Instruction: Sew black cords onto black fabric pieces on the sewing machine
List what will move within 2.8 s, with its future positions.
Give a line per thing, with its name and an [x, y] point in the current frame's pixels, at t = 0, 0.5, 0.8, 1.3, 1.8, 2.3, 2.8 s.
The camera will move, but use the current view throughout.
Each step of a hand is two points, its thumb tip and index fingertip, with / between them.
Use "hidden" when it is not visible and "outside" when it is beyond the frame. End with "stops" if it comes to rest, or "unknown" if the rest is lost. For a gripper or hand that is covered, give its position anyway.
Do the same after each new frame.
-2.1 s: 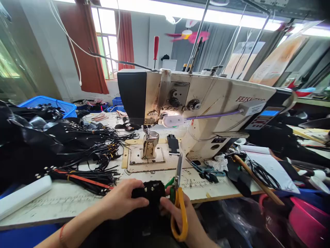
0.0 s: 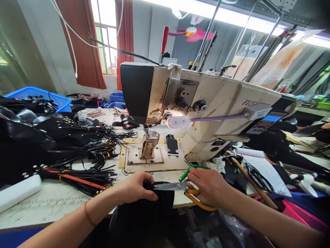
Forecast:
scissors with yellow and green handles: [183, 187] [215, 178] [252, 172] [240, 175] stops
black fabric piece: [150, 214] [148, 209] [141, 207] [140, 209] [140, 223] stops
left hand: [156, 199]/[151, 194] [152, 198]/[149, 192] [136, 194]/[136, 184] [142, 201]/[139, 195] [146, 207]/[145, 200] [141, 208]/[139, 201] [143, 207]/[142, 201]
right hand: [189, 180]/[192, 183] [214, 175]/[218, 179] [250, 173]/[259, 191] [178, 174]/[177, 179] [152, 197]/[153, 201] [159, 187]/[163, 185] [156, 196]/[154, 200]

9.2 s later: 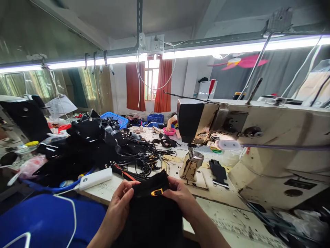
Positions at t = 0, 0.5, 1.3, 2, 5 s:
black fabric piece: [154, 210] [142, 202] [138, 189] [133, 183] [177, 168]
left hand: [131, 188]/[130, 191] [119, 180]/[121, 172] [131, 208]/[122, 185] [133, 208]/[132, 187] [171, 166]/[169, 162]
right hand: [161, 192]/[157, 182] [158, 208]/[152, 193] [147, 201]/[150, 185] [135, 221]/[137, 201] [197, 170]/[190, 154]

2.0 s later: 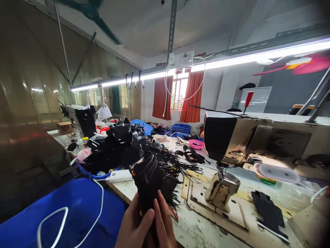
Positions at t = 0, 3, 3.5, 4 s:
black fabric piece: [152, 186] [198, 183] [236, 204] [234, 196]
left hand: [151, 207]/[151, 189] [191, 179]/[189, 175] [229, 188]/[222, 185] [228, 177]/[229, 172]
right hand: [151, 223]/[155, 203] [224, 193]/[217, 173] [245, 184]/[256, 196] unknown

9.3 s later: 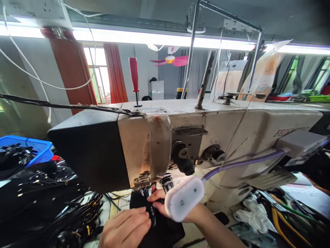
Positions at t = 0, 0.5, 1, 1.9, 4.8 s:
black fabric piece: [157, 224] [147, 220] [146, 221] [153, 226] [152, 217]
single black cord: hidden hidden [113, 206] [133, 210] [147, 196]
right hand: [158, 205]/[156, 208] [159, 207]/[147, 211] [159, 206]/[147, 208] [160, 208]/[149, 206] unknown

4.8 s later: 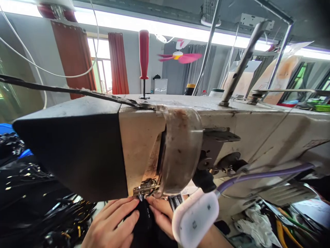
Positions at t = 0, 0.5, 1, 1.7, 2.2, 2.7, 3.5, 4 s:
black fabric piece: [148, 227] [148, 230] [148, 230] [145, 246] [145, 237] [143, 236] [145, 242] [144, 244]
single black cord: [144, 203] [144, 205] [144, 204] [110, 232] stops
bundle of black cords with gold fittings: [70, 227] [70, 227] [70, 227] [67, 230] [71, 224] [71, 227] [56, 188] hidden
left hand: [123, 223]/[140, 218] [125, 217]/[139, 213] [124, 213]/[139, 210] [66, 214]/[70, 215] [80, 200]/[79, 197] outside/[74, 201] [59, 178]/[60, 178] unknown

